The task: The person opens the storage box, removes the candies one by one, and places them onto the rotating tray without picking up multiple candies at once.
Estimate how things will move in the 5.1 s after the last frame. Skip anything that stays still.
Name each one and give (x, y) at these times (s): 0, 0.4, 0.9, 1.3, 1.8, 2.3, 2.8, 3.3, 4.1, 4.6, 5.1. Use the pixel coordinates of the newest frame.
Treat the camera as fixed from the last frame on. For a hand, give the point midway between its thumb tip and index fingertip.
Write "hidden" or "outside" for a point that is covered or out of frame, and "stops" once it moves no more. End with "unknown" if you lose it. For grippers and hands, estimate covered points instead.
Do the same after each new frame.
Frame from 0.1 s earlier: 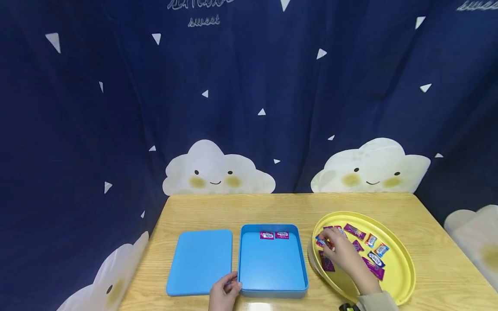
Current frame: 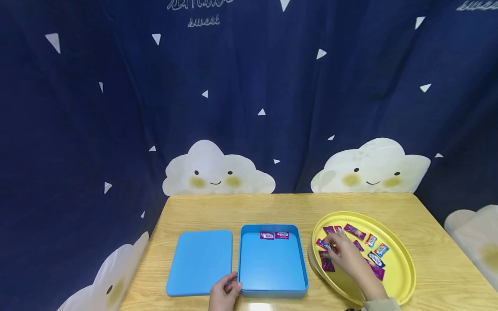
blue and red wrapped candy: (329, 244) (337, 263) (341, 274) (341, 277) stops
right hand: (328, 247) (338, 265) (345, 277) (344, 278) (340, 268) (312, 232) (278, 227) (265, 235) stops

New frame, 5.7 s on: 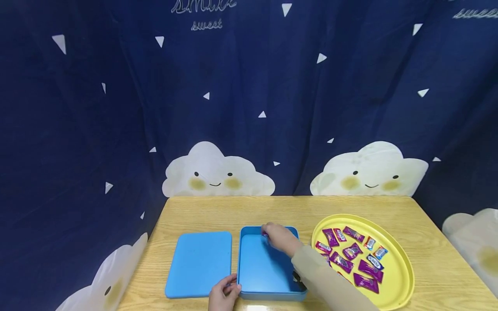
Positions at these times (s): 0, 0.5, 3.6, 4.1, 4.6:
magenta wrapped candy with white label: (265, 233) (299, 224) (387, 269) stops
right hand: (267, 235) (299, 223) (374, 237) (323, 213) (293, 217)

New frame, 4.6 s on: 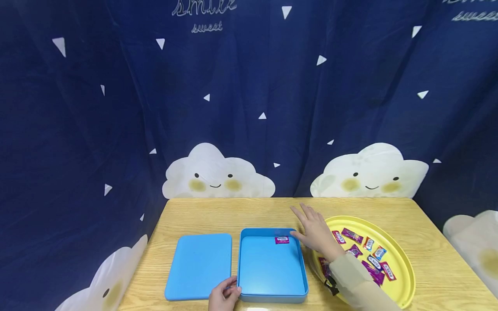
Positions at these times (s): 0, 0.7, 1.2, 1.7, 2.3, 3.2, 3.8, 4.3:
magenta wrapped candy with white label: (282, 239) (282, 239) hidden hidden hidden (301, 235) (367, 253) (390, 282)
right hand: (293, 219) (277, 233) (281, 242) (279, 242) (279, 243) (302, 236) (367, 255) (389, 285)

